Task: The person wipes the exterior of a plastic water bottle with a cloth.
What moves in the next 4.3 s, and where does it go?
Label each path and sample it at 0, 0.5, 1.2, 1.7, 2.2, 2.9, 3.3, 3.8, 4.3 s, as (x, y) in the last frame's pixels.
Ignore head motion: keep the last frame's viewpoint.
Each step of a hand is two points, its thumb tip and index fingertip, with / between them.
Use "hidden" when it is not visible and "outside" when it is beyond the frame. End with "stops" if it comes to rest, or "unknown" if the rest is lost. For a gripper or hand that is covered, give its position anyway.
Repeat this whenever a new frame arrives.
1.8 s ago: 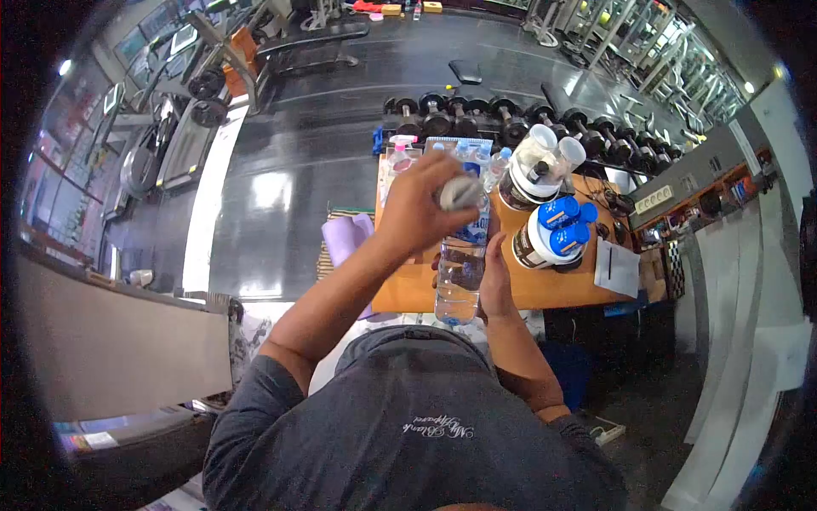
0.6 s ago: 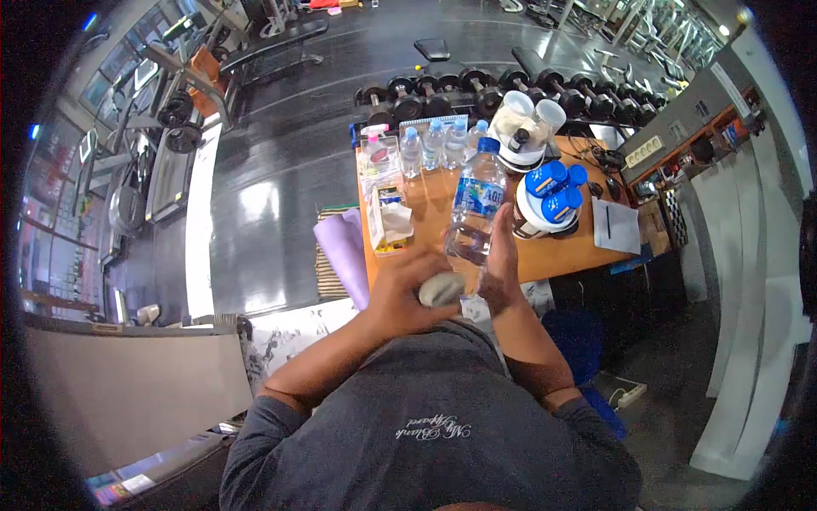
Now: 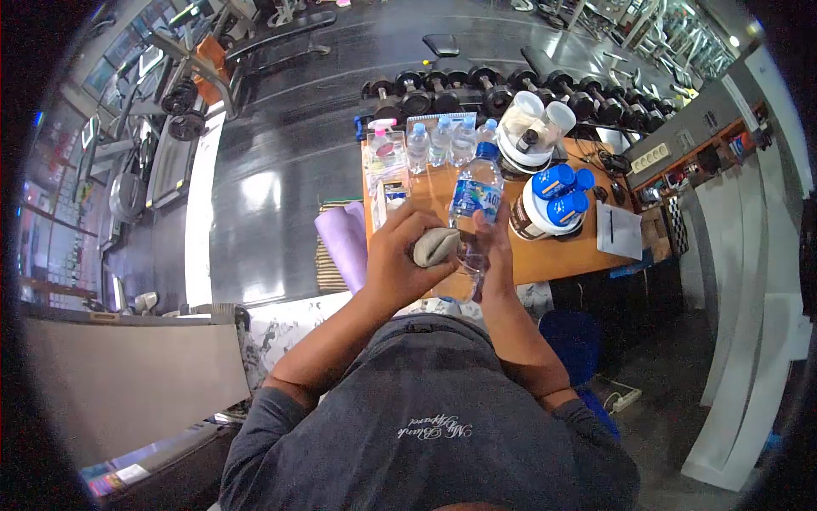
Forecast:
grey-beige cloth: (435, 247) (413, 265) (460, 259) (455, 270) (441, 218) (434, 318) (408, 195) (445, 231) (452, 288)
water bottle with dark blue cap: (475, 211) (478, 212) (481, 209) (484, 200) (458, 235) (488, 215) (458, 229) (469, 226) (487, 208)
left hand: (449, 254)/(440, 233) (434, 274)/(427, 257) (470, 272)/(462, 244) (471, 280)/(462, 253) (458, 232)/(448, 202) (444, 324)/(444, 301) (435, 201)/(422, 176) (457, 240)/(450, 212) (463, 304)/(464, 267)
right hand: (479, 210)/(494, 189) (478, 218)/(475, 195) (523, 223)/(505, 179) (523, 217)/(510, 176) (503, 228)/(488, 185) (480, 224)/(485, 193) (466, 238)/(468, 195) (508, 225)/(493, 185) (524, 215)/(475, 204)

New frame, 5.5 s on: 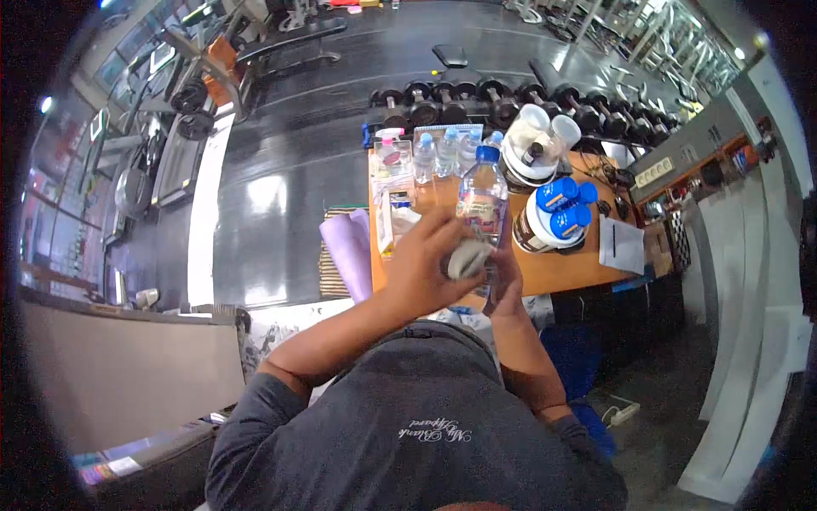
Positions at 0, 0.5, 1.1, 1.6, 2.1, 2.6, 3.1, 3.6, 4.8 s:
grey-beige cloth: (467, 258) (466, 278) (447, 307) (416, 186) (475, 208) (470, 240) (455, 301) (488, 202) (455, 266)
water bottle with dark blue cap: (480, 220) (485, 207) (492, 214) (467, 237) (476, 250) (479, 231) (496, 223) (475, 248) (523, 202)
left hand: (471, 270)/(467, 238) (473, 292)/(471, 254) (458, 320)/(458, 293) (439, 192)/(419, 172) (479, 223)/(473, 191) (481, 257)/(473, 226) (467, 308)/(470, 281) (494, 211)/(487, 182) (462, 268)/(456, 260)
right hand: (484, 246)/(506, 198) (520, 224)/(484, 197) (486, 223)/(498, 189) (487, 246)/(470, 212) (520, 243)/(493, 210) (525, 237)/(483, 215) (501, 238)/(486, 221) (501, 245)/(495, 206) (516, 214)/(514, 193)

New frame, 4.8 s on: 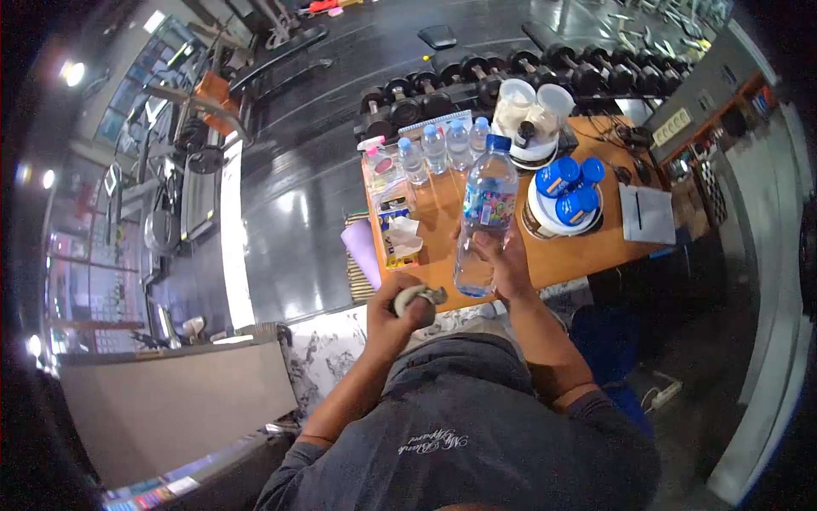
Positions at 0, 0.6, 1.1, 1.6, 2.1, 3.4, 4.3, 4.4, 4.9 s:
grey-beige cloth: (417, 300) (342, 353) (359, 422) (355, 462) (395, 407) (401, 431) (388, 406) (365, 388) (327, 379)
water bottle with dark blue cap: (485, 217) (391, 366) (375, 502) (359, 502) (398, 435) (413, 476) (420, 470) (420, 470) hidden
left hand: (424, 303)/(420, 292) (341, 334)/(357, 333) (370, 416)/(383, 417) (373, 459)/(374, 460) (407, 401)/(407, 403) (409, 430)/(405, 432) (399, 402)/(395, 403) (375, 384)/(373, 388) (335, 364)/(344, 374)
right hand: (474, 236)/(477, 206) (391, 371)/(417, 340) (354, 474)/(400, 480) (346, 480)/(373, 493) (393, 422)/(402, 434) (420, 475)/(418, 480) (414, 457)/(416, 457) (401, 451)/(406, 449) (360, 425)/(362, 421)

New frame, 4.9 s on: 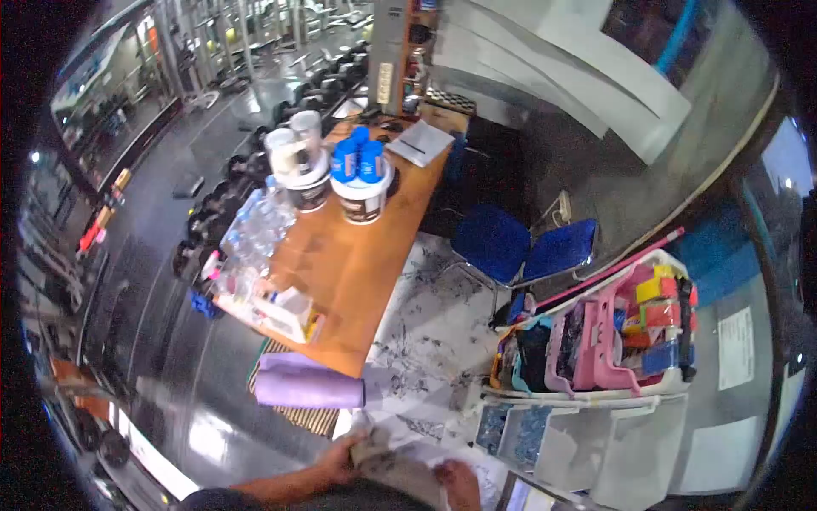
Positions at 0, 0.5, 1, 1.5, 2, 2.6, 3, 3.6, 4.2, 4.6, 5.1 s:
grey-beige cloth: (374, 454) (381, 360) (321, 360) (302, 373) (353, 374) (351, 369) (326, 359) (271, 345) (292, 226) (277, 191) (286, 191)
water bottle with light blue cap: (248, 254) (248, 254) (248, 254) (248, 254) (246, 249) (269, 252) (311, 240) (335, 272) (364, 289) (353, 260) (365, 244)
left hand: (362, 433)/(378, 435) (352, 343)/(378, 336) (291, 362)/(309, 342) (279, 386)/(285, 368) (344, 398)/(332, 385) (342, 392)/(329, 380) (306, 379)/(300, 364) (247, 360)/(255, 337) (317, 231)/(293, 207) (301, 183)/(279, 185) (309, 199)/(283, 180)
right hand: (446, 449)/(442, 446) (496, 340)/(494, 338) (414, 248)/(414, 245) (285, 237)/(285, 228) (233, 244)/(229, 228) (264, 243)/(261, 226) (300, 205)/(296, 206) (314, 275)/(297, 230) (335, 281)/(297, 256) (342, 259)/(303, 238) (340, 206)/(305, 215)

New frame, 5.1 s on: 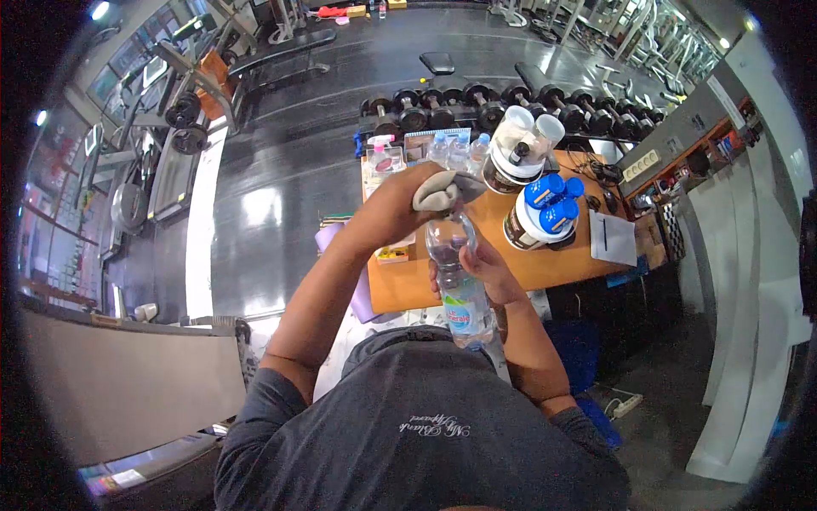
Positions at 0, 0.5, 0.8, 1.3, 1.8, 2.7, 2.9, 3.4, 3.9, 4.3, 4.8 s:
grey-beige cloth: (444, 192) (449, 179) (429, 179) (448, 176) (450, 206) (447, 246) (464, 221) (462, 249) (463, 286) (467, 271) (422, 287)
water bottle with light blue cap: (460, 277) (464, 267) (456, 272) (451, 267) (459, 251) (484, 232) (470, 242) (484, 223) (494, 219) (489, 214) (489, 223)
left hand: (452, 216)/(452, 180) (458, 200)/(452, 172) (444, 187)/(428, 167) (452, 195)/(445, 156) (448, 228)/(448, 188) (451, 264)/(455, 230) (465, 244)/(465, 205) (463, 270)/(469, 233) (462, 302)/(470, 271) (468, 287)/(478, 254) (431, 302)/(431, 280)
right hand: (461, 249)/(446, 216) (464, 240)/(452, 208) (455, 244)/(437, 217) (476, 220)/(439, 215) (485, 208)/(453, 199) (516, 203)/(481, 195) (510, 201)/(469, 194) (521, 196)/(479, 189) (529, 192)/(488, 183) (517, 195)/(488, 187) (493, 202)/(486, 193)

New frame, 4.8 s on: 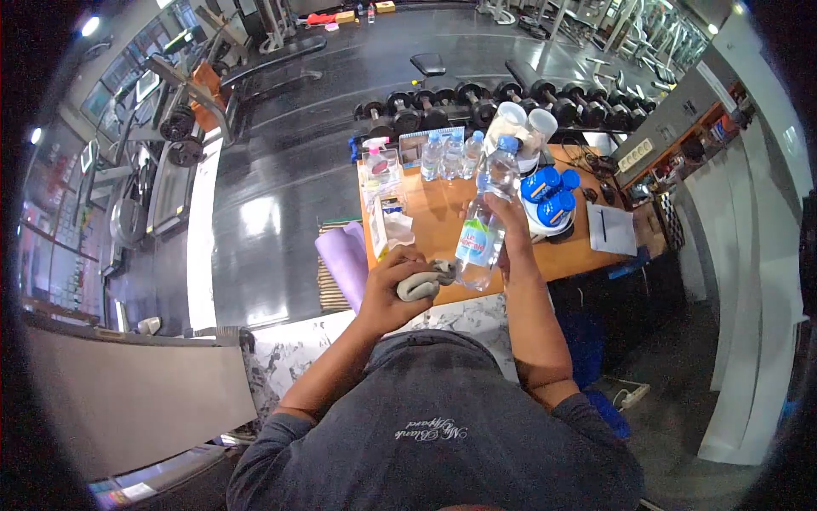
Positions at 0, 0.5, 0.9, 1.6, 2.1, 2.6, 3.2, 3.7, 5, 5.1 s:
grey-beige cloth: (423, 282) (405, 234) (451, 158) (472, 227) (468, 243) (459, 284) (434, 281) (421, 198) (472, 252) (461, 264)
water bottle with light blue cap: (486, 215) (477, 222) (462, 236) (481, 226) (486, 215) (491, 211) (497, 212) (477, 221) (490, 210) (495, 211)
left hand: (433, 297)/(432, 275) (418, 244)/(418, 222) (456, 182)/(462, 146) (461, 245)/(476, 207) (460, 263)/(471, 229) (456, 294)/(472, 260) (432, 301)/(449, 269) (430, 208)/(432, 174) (458, 275)/(483, 251) (453, 277)/(477, 254)
right hand: (489, 195)/(482, 187) (498, 200)/(465, 204) (487, 208)/(458, 199) (507, 204)/(488, 186) (510, 194)/(499, 178) (511, 192)/(501, 178) (500, 205)/(494, 194) (494, 219)/(476, 192) (516, 202)/(500, 185) (518, 201)/(503, 183)

